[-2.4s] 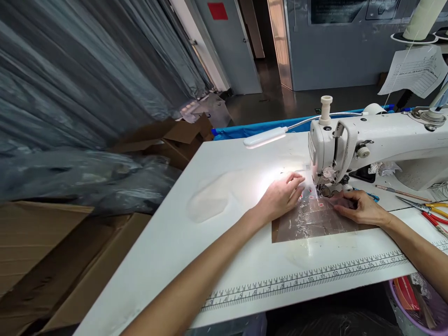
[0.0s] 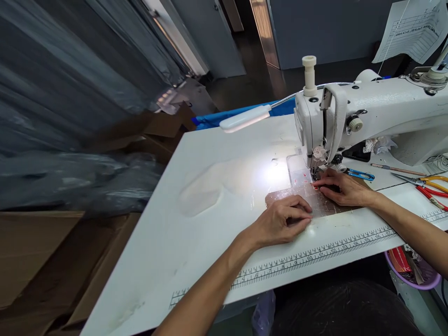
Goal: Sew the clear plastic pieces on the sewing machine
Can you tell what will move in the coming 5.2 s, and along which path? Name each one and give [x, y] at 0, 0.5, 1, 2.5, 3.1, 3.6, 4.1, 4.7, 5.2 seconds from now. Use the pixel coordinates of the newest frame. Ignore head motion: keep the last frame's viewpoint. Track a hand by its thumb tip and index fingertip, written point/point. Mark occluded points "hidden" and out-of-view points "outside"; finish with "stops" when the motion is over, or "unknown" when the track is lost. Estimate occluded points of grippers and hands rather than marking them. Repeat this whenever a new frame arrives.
clear plastic piece: [300, 200] [299, 199] [301, 198] [302, 198] [309, 197] [309, 193] [307, 192] [308, 188] [307, 185]
left hand: [309, 219]/[314, 223] [306, 219]/[311, 220] [311, 218]/[315, 222] [314, 219]/[314, 220] [313, 193]/[310, 185] [312, 186]/[310, 176] [312, 186]/[313, 177] [312, 185]/[312, 187] [311, 188]/[312, 183]
right hand: [321, 189]/[311, 187] [321, 195]/[308, 191] [321, 195]/[309, 191] [327, 201]/[312, 204] [326, 201]/[312, 203] [324, 195]/[312, 194] [324, 194]/[311, 195] [324, 194]/[313, 194] [323, 193]/[311, 189]

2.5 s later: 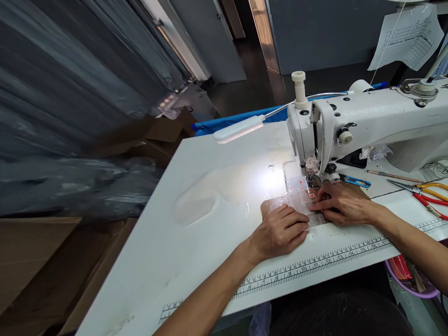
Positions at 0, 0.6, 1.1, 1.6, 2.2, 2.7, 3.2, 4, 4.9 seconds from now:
clear plastic piece: [298, 206] [305, 205] [305, 201] [303, 200] [304, 196] [303, 193] [303, 194] [306, 196] [305, 199]
left hand: [308, 228]/[309, 230] [308, 201]/[306, 193] [308, 194]/[306, 183] [308, 194]/[309, 185] [307, 193]/[308, 194] [307, 196]/[308, 190] [299, 187]/[301, 178] [300, 205]/[304, 207] [308, 210]/[313, 212]
right hand: [322, 210]/[308, 212] [322, 210]/[308, 211] [320, 204]/[308, 202] [319, 203]/[307, 203] [320, 202]/[309, 202] [319, 201]/[307, 197] [331, 184]/[320, 185] [329, 187]/[317, 187] [320, 199]/[308, 194]

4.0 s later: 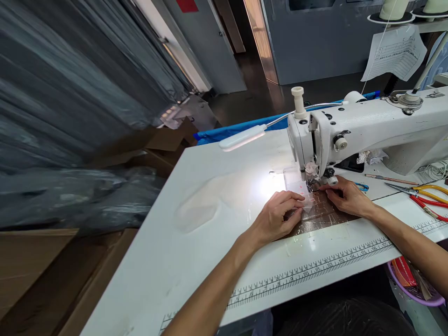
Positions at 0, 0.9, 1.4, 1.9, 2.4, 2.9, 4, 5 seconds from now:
clear plastic piece: [307, 200] [307, 202] [307, 203] [302, 196] [298, 191] [297, 187] [291, 175] [283, 153]
left hand: [301, 209]/[304, 210] [309, 213]/[313, 216] [310, 227]/[314, 221] [307, 224]/[312, 221] [306, 220]/[312, 209] [306, 219]/[311, 201] [308, 214]/[309, 189] [288, 154]/[288, 163]
right hand: [328, 190]/[317, 191] [320, 203]/[308, 198] [321, 206]/[310, 204] [320, 204]/[310, 201] [317, 202]/[309, 197] [317, 201]/[309, 196] [321, 181]/[322, 188] [323, 194]/[321, 197]

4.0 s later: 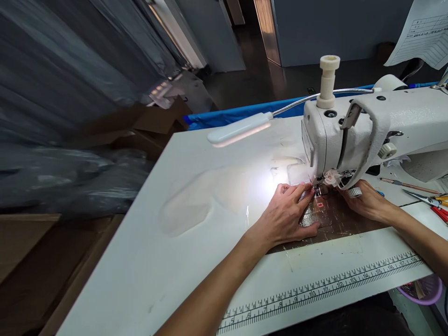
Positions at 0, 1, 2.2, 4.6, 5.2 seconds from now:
clear plastic piece: [301, 177] [288, 147] [276, 143] stops
clear plastic piece: hidden hidden hidden [239, 210] [266, 230]
left hand: [317, 223]/[319, 193] [296, 150]/[294, 160] [279, 176]/[281, 175] [244, 218]/[254, 215] [256, 224]/[255, 220]
right hand: [335, 186]/[333, 192] [334, 200]/[330, 201] unknown

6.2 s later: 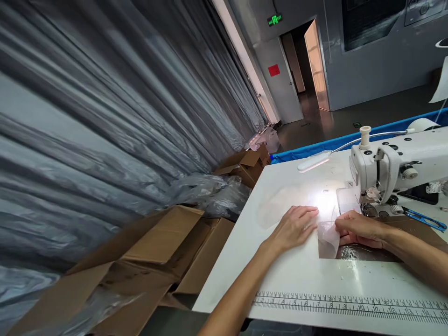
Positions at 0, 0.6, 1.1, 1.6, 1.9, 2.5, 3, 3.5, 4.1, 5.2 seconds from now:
clear plastic piece: [328, 237] [376, 240] [367, 225] [355, 214] [352, 227] [350, 232] stops
left hand: [314, 224]/[320, 215] [364, 251]/[367, 242] [361, 228]/[357, 215] [345, 200]/[350, 200] [345, 213]/[347, 225] [345, 227]/[336, 205] [344, 236]/[335, 209] [341, 226]/[331, 201] [339, 226]/[330, 205] [338, 225]/[328, 205]
right hand: [333, 232]/[337, 236] [386, 241]/[385, 233] [387, 224]/[387, 220] [388, 225]/[384, 219] [357, 234]/[356, 228] [367, 231]/[356, 224] [366, 229]/[356, 222] [373, 228]/[360, 223] [374, 231]/[359, 226] [379, 241]/[361, 239]

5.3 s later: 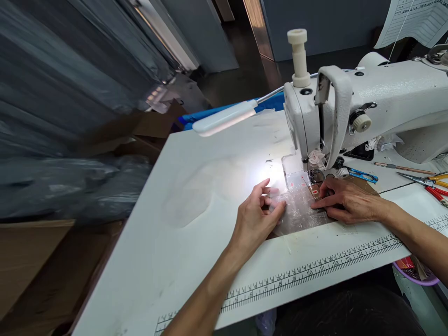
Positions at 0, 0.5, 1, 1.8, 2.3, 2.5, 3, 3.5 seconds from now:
clear plastic piece: [295, 204] [305, 202] [307, 195] [306, 195] [305, 193] [307, 194] [306, 191] [305, 188]
left hand: [283, 201]/[272, 179] [302, 196]/[305, 192] [306, 189]/[307, 182] [305, 192]/[310, 181] [307, 192]/[312, 178] [308, 191]/[310, 178] [310, 197]/[310, 195] [310, 191]/[311, 183]
right hand: [325, 208]/[309, 210] [327, 207]/[309, 211] [325, 200]/[310, 201] [324, 199]/[311, 199] [324, 198]/[311, 198] [325, 198]/[312, 198] [324, 199]/[312, 197] [323, 196]/[310, 191]

